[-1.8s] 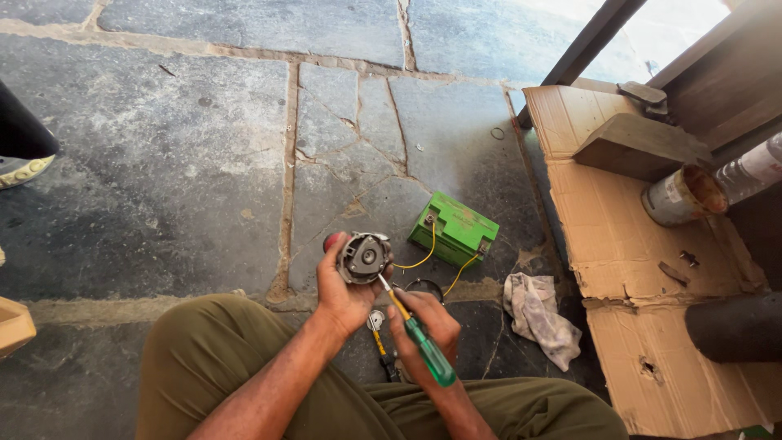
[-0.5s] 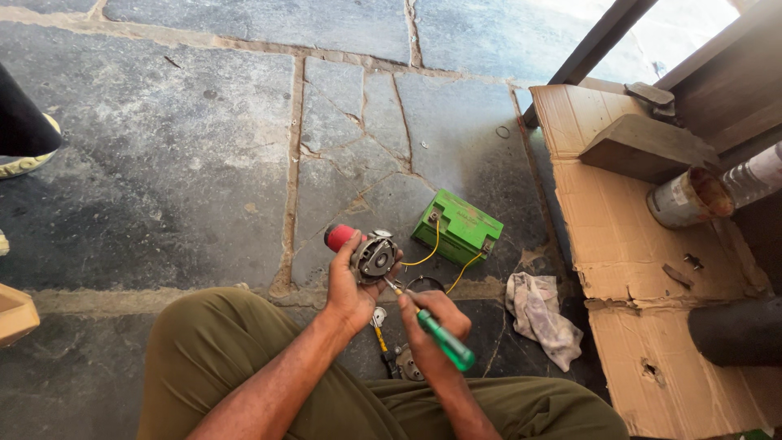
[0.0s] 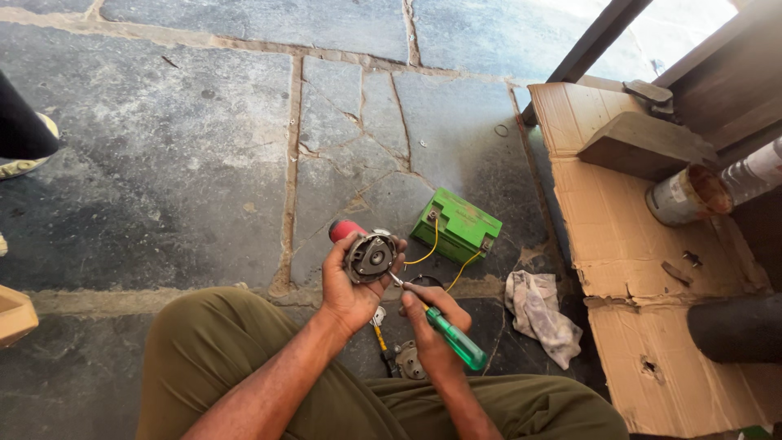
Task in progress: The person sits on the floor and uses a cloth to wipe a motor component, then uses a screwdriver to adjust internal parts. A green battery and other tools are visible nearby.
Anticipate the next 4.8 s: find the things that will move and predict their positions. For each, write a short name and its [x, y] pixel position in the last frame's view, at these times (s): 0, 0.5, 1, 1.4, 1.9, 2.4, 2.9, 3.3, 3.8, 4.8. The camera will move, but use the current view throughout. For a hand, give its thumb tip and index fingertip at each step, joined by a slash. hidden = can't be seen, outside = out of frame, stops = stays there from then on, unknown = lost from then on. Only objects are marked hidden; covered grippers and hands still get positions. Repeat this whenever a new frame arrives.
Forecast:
green-handled screwdriver: [437, 320] [421, 336] [419, 332] [424, 329] [429, 327] [431, 318] [419, 326] [432, 316] [423, 334] [420, 333]
left hand: [351, 234]/[382, 236] [357, 236]/[382, 238] [357, 237]/[380, 242] [356, 238]/[379, 242] [355, 239]/[380, 242] [350, 237]/[377, 239] [356, 238]/[383, 242] [353, 240]/[373, 242] [350, 242]/[368, 245] [351, 241]/[362, 248]
right hand: [405, 296]/[405, 286] [398, 309]/[402, 293] [399, 307]/[402, 292] [398, 307]/[401, 291] [398, 304]/[403, 292] [402, 298]/[408, 286] [394, 303]/[401, 288] [404, 295]/[409, 290] [393, 305]/[403, 301] [394, 302]/[400, 302]

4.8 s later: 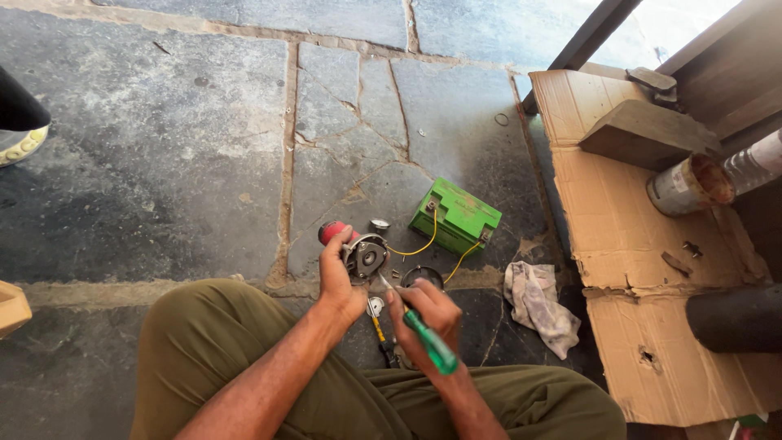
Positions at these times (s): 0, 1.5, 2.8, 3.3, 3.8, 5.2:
green-handled screwdriver: [417, 324] [416, 321] [406, 328] [408, 324] [408, 322] [435, 313]
right hand: [390, 292]/[395, 292] [392, 291]/[399, 283] [380, 306]/[386, 293] [382, 300]/[390, 286] [385, 297]/[392, 284] [407, 285]/[412, 282]

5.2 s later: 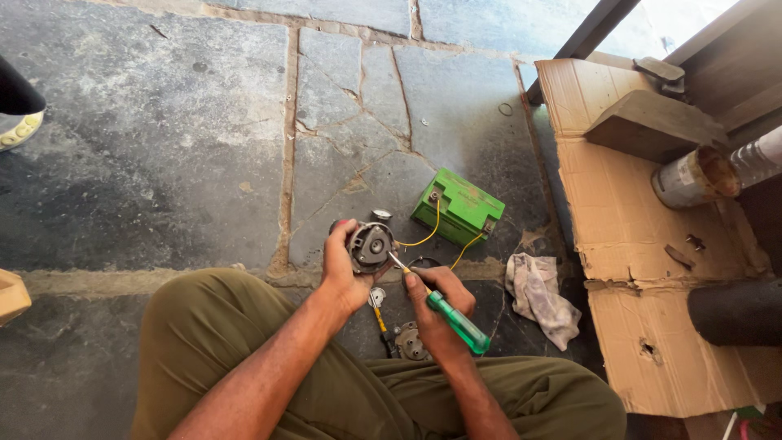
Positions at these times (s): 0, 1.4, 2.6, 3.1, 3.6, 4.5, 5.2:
red cylindrical motor with metal housing: [368, 246] [355, 254] [356, 251] [354, 253] [353, 251] [356, 249] [359, 248]
green-handled screwdriver: [439, 303] [428, 316] [422, 322] [422, 323] [422, 323] [427, 324] [422, 321]
left hand: [354, 223]/[374, 225] [338, 233]/[353, 235] [337, 230]/[358, 229] [336, 230]/[358, 232] [332, 229]/[356, 232] [333, 221]/[364, 230] [338, 221]/[364, 231]
right hand: [410, 276]/[416, 273] [396, 293]/[398, 286] [397, 291]/[404, 282] [395, 295]/[398, 285] stops

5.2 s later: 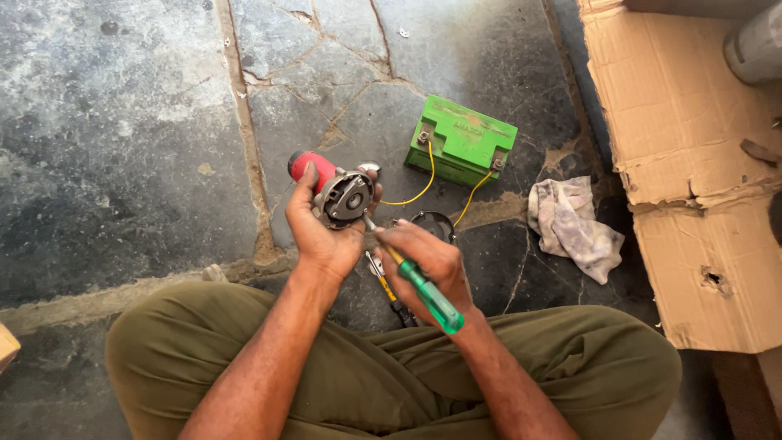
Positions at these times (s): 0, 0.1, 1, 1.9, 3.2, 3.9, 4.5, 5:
green-handled screwdriver: [413, 274] [409, 279] [424, 262] [424, 265] [412, 275] [415, 269] stops
right hand: [380, 252]/[381, 233] [374, 262]/[372, 240] [386, 239]/[390, 227] [390, 237]/[396, 223] [376, 256]/[376, 237] [379, 248]/[378, 231] [371, 254]/[371, 236] [372, 249]/[373, 236]

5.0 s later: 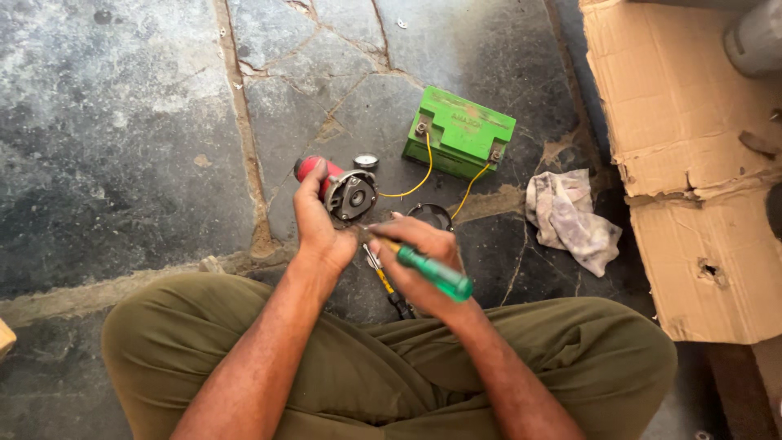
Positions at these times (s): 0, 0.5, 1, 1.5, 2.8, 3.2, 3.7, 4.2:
green-handled screwdriver: [414, 260] [408, 272] [422, 253] [409, 260] [408, 257] [423, 247] [413, 256] [426, 244]
left hand: [319, 164]/[338, 170] [311, 160]/[328, 168] [311, 166]/[326, 165] [319, 166]/[341, 168] [322, 165]/[357, 162] [330, 169]/[364, 166] stops
right hand: [372, 243]/[373, 230] [376, 247]/[380, 233] [387, 229]/[391, 216] [376, 235]/[383, 219] [371, 242]/[371, 221] [378, 242]/[375, 223] [374, 243]/[373, 223] [381, 243]/[377, 222]

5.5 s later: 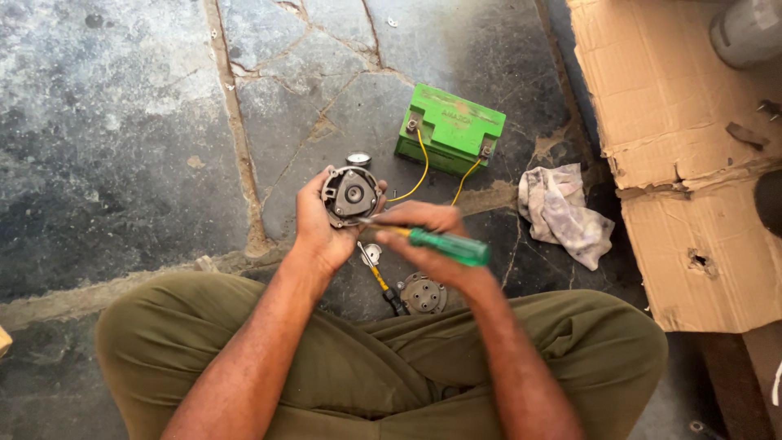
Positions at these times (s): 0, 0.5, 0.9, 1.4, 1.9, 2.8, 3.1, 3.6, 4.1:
red cylindrical motor with metal housing: [351, 194] [336, 152] [339, 155] [326, 163] [308, 171] [299, 172] [300, 171] [286, 168] [309, 166]
green-handled screwdriver: [423, 238] [520, 167] [470, 182] [411, 206] [403, 224] [377, 242] [394, 208] [368, 231] [376, 228]
left hand: [327, 170]/[361, 169] [362, 159]/[329, 128] [367, 166]/[337, 136] [314, 141]/[334, 138] [276, 153]/[306, 144] [259, 153]/[304, 145] [268, 163]/[298, 139] [250, 163]/[290, 137] [276, 153]/[308, 141]
right hand: [382, 238]/[379, 219] [503, 169]/[501, 165] [438, 187]/[435, 179] [398, 212]/[409, 189] [392, 232]/[397, 210] [363, 260]/[369, 225] [382, 251]/[384, 234] [381, 265]/[370, 222] [381, 267]/[376, 220]

